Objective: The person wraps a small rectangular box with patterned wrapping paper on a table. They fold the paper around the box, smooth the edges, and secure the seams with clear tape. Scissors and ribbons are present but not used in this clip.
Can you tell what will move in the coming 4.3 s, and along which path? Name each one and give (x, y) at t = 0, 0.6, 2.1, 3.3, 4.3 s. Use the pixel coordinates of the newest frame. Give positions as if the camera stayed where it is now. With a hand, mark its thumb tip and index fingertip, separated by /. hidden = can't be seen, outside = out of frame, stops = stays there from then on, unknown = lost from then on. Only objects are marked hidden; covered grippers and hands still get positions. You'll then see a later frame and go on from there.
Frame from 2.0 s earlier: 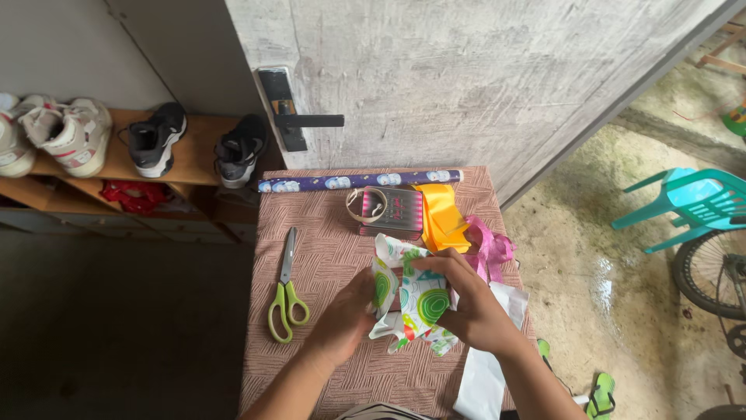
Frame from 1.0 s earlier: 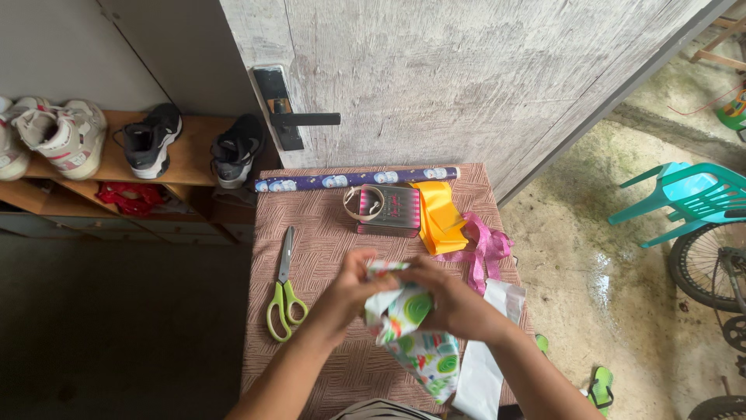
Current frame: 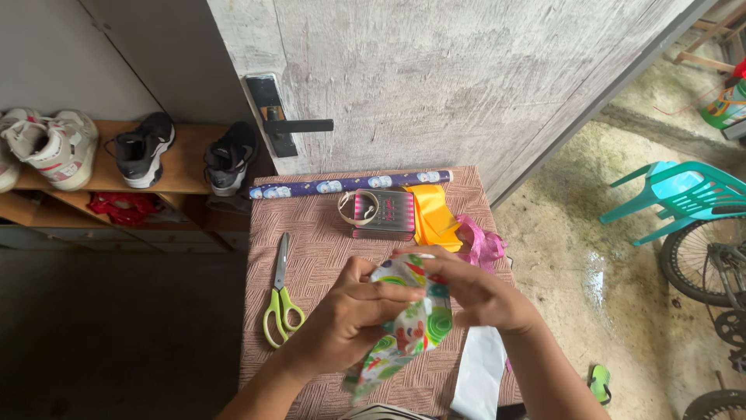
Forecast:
box wrapped in colorful patterned paper: (406, 315) (411, 314) (369, 307) (367, 305) (390, 295)
left hand: (402, 337)/(416, 321) (408, 328)/(425, 318) (380, 272)/(392, 249) (387, 278)/(395, 252) (372, 252)/(372, 236)
right hand: (458, 330)/(416, 270) (418, 261)/(414, 255) (395, 246)/(396, 254) (402, 249)/(403, 244) (405, 291)/(403, 258)

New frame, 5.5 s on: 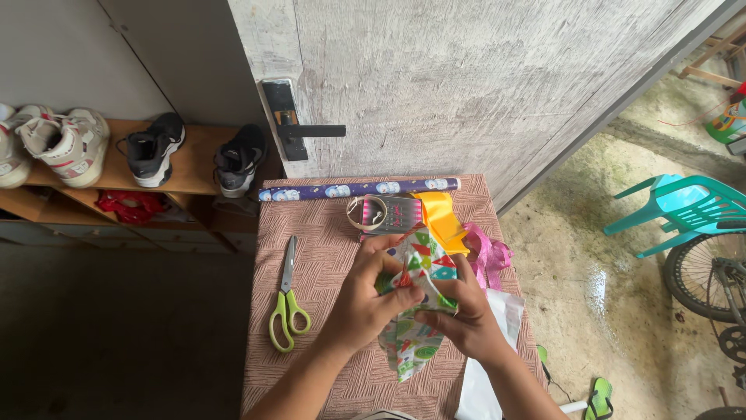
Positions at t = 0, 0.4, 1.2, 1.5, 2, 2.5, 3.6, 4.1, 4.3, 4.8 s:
box wrapped in colorful patterned paper: (417, 297) (421, 293) (417, 295) (415, 305) (423, 314) (421, 313) (394, 314) (398, 295) (397, 282) (385, 276)
left hand: (421, 293)/(407, 279) (425, 271)/(404, 275) (416, 271)/(393, 217) (415, 270)/(421, 255) (410, 287)/(432, 270) (415, 322)/(431, 306) (331, 296)/(325, 286) (338, 294)/(339, 263) (344, 290)/(347, 279) (366, 322)/(350, 301)
right hand: (418, 319)/(422, 288) (420, 318)/(431, 291) (416, 321)/(418, 303) (415, 320)/(417, 298) (426, 317)/(446, 273) (423, 322)/(434, 267) (401, 326)/(384, 337) (418, 297)/(422, 302) (416, 280)/(422, 282) (394, 297)/(409, 265)

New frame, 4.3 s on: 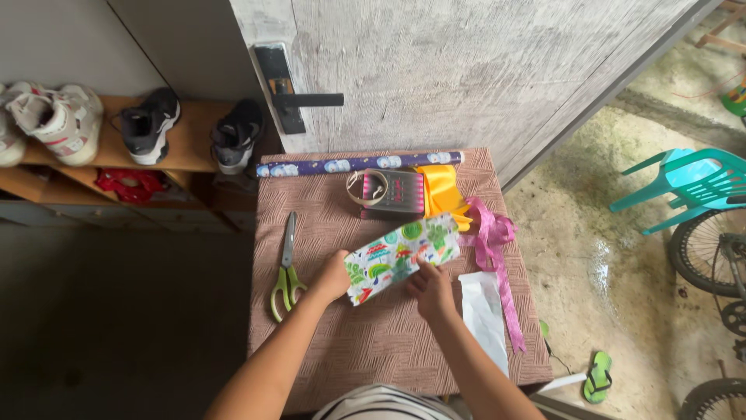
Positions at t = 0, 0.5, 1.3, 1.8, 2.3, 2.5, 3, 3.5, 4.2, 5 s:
box wrapped in colorful patterned paper: (400, 258) (388, 252) (380, 286) (367, 290) (374, 291) (376, 293) (376, 290) (377, 291) (387, 290) (345, 263)
left hand: (347, 266)/(350, 255) (369, 297)/(353, 276) (372, 312)/(346, 252) (363, 306)/(343, 253) (379, 308)/(369, 262) (378, 310)/(372, 268) (379, 311)/(371, 268) (382, 313)/(373, 270) (382, 306)/(372, 269) (333, 277)/(346, 269)
right hand: (419, 256)/(425, 258) (397, 272)/(412, 241) (406, 302)/(416, 253) (379, 302)/(367, 289) (381, 304)/(377, 294) (389, 313)/(387, 302) (394, 310)/(391, 302) (385, 308)/(381, 299) (407, 333)/(398, 324) (423, 286)/(422, 246)

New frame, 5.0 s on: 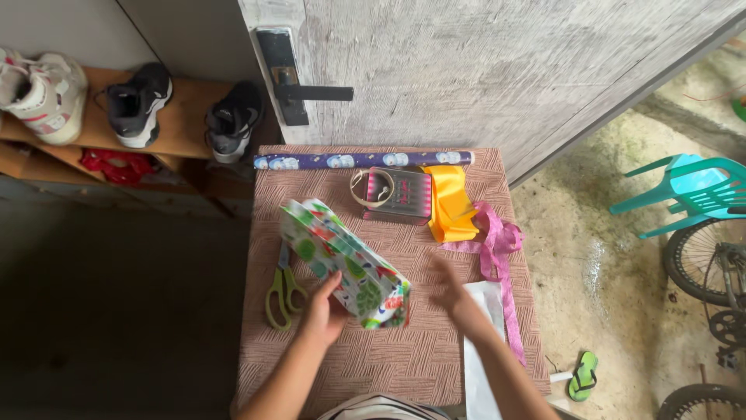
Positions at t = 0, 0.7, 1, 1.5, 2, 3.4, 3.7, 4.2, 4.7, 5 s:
box wrapped in colorful patterned paper: (347, 264) (371, 266) (401, 283) (394, 294) (402, 293) (403, 289) (404, 287) (394, 288) (395, 301) (397, 296)
left hand: (336, 279)/(348, 269) (373, 295)/(370, 266) (382, 301)/(368, 269) (383, 317)/(357, 266) (382, 307)/(371, 256) (389, 306)/(385, 255) (388, 305)/(385, 251) (404, 313)/(382, 250) (398, 309)/(383, 251) (398, 309)/(381, 251)
right hand: (429, 292)/(430, 250) (445, 314)/(424, 283) (416, 296)/(417, 251) (425, 315)/(425, 281) (407, 315)/(434, 276) (451, 253)/(456, 251) (432, 316)/(451, 293) (405, 329)/(403, 298) (412, 348)/(397, 318) (433, 311)/(424, 291)

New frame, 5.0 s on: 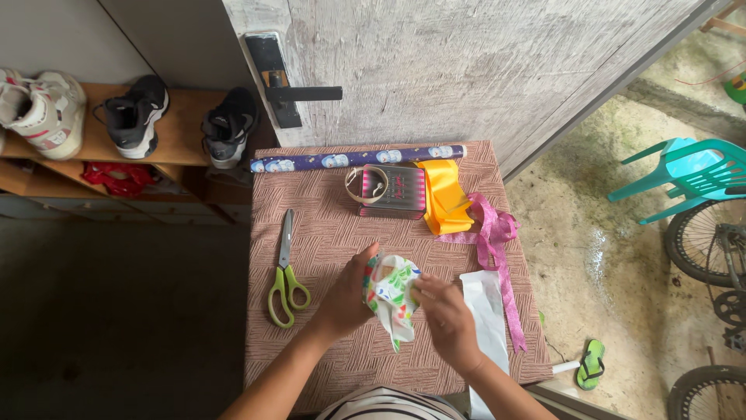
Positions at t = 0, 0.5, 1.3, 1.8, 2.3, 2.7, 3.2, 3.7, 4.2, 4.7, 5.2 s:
box wrapped in colorful patterned paper: (390, 292) (386, 296) (380, 284) (382, 288) (387, 292) (385, 292) (384, 291) (393, 289) (396, 288) (394, 273) (393, 278)
left hand: (392, 304)/(372, 248) (388, 303)/(377, 250) (355, 264)/(369, 246) (355, 265)/(370, 251) (345, 255)/(360, 240) (341, 254)/(361, 240) (358, 257)/(371, 242) (380, 264)/(372, 243) (377, 260)/(377, 249) (360, 275)/(379, 242) (392, 307)/(376, 244)
right hand: (426, 305)/(416, 285) (408, 329)/(380, 308) (386, 327)/(369, 286) (401, 333)/(382, 297) (383, 213)/(373, 189) (402, 219)/(407, 211) (385, 308)/(395, 289) (384, 299)/(395, 279) (381, 330)/(389, 312) (385, 311)/(392, 296) (379, 312)/(376, 300)

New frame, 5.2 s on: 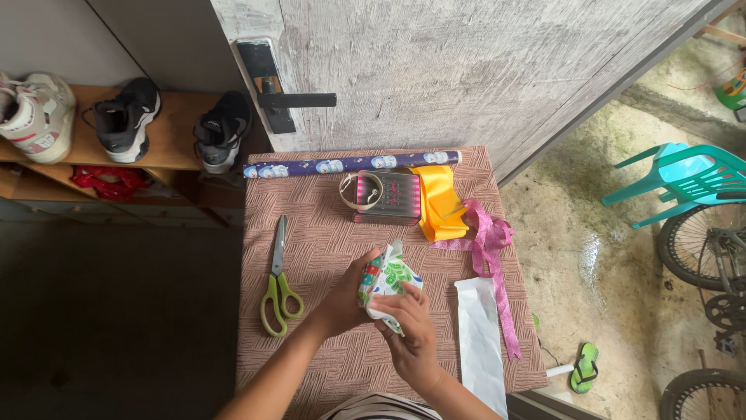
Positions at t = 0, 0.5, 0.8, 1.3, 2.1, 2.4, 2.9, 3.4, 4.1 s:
box wrapped in colorful patterned paper: (389, 286) (391, 285) (392, 282) (393, 281) (390, 283) (399, 271) (408, 274) (411, 276) (400, 270)
left hand: (388, 314)/(372, 250) (385, 303)/(373, 265) (387, 300)/(376, 266) (387, 304)/(375, 265) (390, 315)/(374, 252) (384, 307)/(417, 262) (410, 269)/(406, 274) (425, 262)/(430, 252) (392, 312)/(396, 270)
right hand: (375, 321)/(372, 309) (389, 322)/(387, 302) (386, 318)/(379, 303) (405, 331)/(409, 292) (407, 320)/(398, 299) (410, 298)/(409, 279) (403, 293)/(416, 284) (402, 285)/(405, 273) (401, 296)/(395, 285)

